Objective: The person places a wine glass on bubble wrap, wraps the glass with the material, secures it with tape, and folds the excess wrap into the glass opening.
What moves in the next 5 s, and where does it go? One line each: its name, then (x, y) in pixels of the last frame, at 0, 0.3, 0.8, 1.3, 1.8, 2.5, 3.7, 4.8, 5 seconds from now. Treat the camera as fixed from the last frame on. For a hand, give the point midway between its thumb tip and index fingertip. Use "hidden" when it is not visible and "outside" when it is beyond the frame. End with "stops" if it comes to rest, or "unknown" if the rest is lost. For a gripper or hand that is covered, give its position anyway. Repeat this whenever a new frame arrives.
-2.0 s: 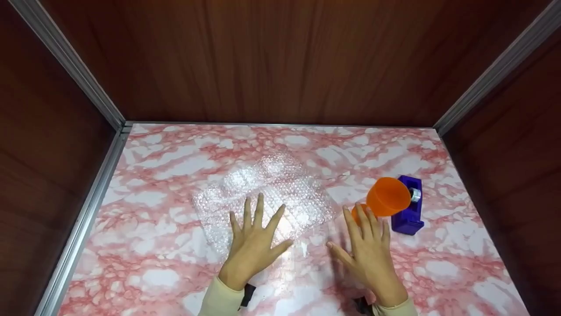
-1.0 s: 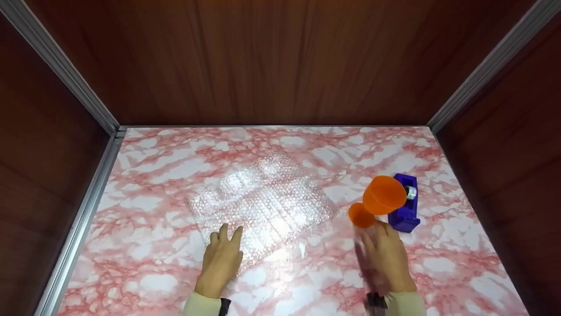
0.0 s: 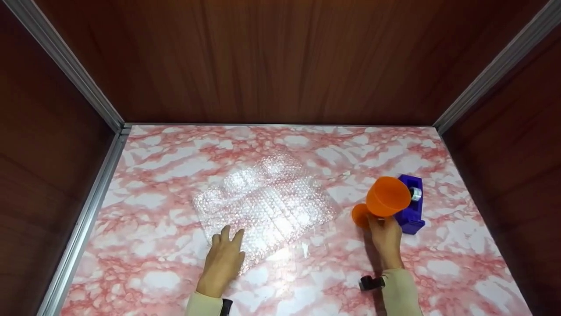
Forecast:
orange plastic wine glass: (380, 202) (381, 202) (385, 203) (373, 208) (355, 212) (302, 218) (269, 230) stops
clear bubble wrap sheet: (264, 207) (270, 209) (286, 213) (303, 219) (317, 225) stops
left hand: (248, 239) (251, 238) (262, 237) (278, 240) (286, 243) (264, 232) (262, 224) (269, 213) (269, 212)
right hand: (376, 211) (377, 210) (380, 217) (370, 225) (352, 230) (304, 240) (273, 251) (281, 229) (282, 228)

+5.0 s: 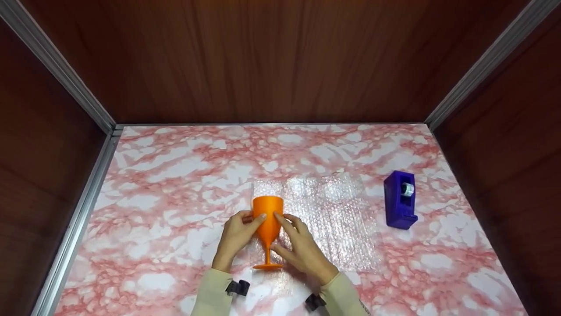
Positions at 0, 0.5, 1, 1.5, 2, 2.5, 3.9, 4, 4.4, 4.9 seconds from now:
orange plastic wine glass: (268, 227) (269, 226) (272, 226) (275, 227) (276, 227) (277, 226) (284, 227) stops
left hand: (264, 211) (266, 210) (264, 208) (265, 211) (269, 209) (272, 208) (284, 208) (284, 208) (287, 207) (294, 208)
right hand: (277, 226) (283, 223) (284, 222) (289, 221) (291, 221) (292, 222) (298, 218) stops

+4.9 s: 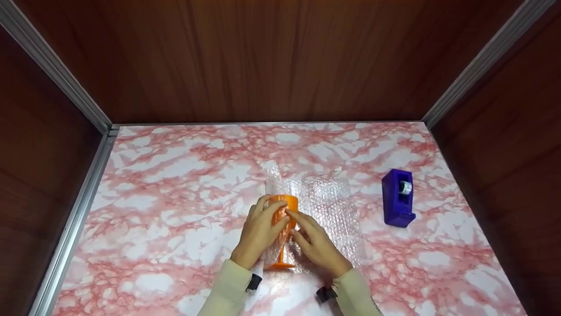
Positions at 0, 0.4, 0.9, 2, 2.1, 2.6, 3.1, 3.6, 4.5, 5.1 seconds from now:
right hand: (292, 218) (296, 215) (300, 215) (302, 218) (303, 217) (303, 218) (305, 218) stops

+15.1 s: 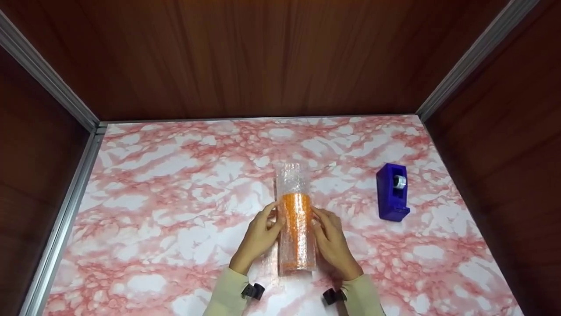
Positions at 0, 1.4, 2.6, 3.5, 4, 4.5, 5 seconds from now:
left hand: (287, 206) (289, 207) (289, 207) (290, 207) (298, 208) (301, 210) (305, 209)

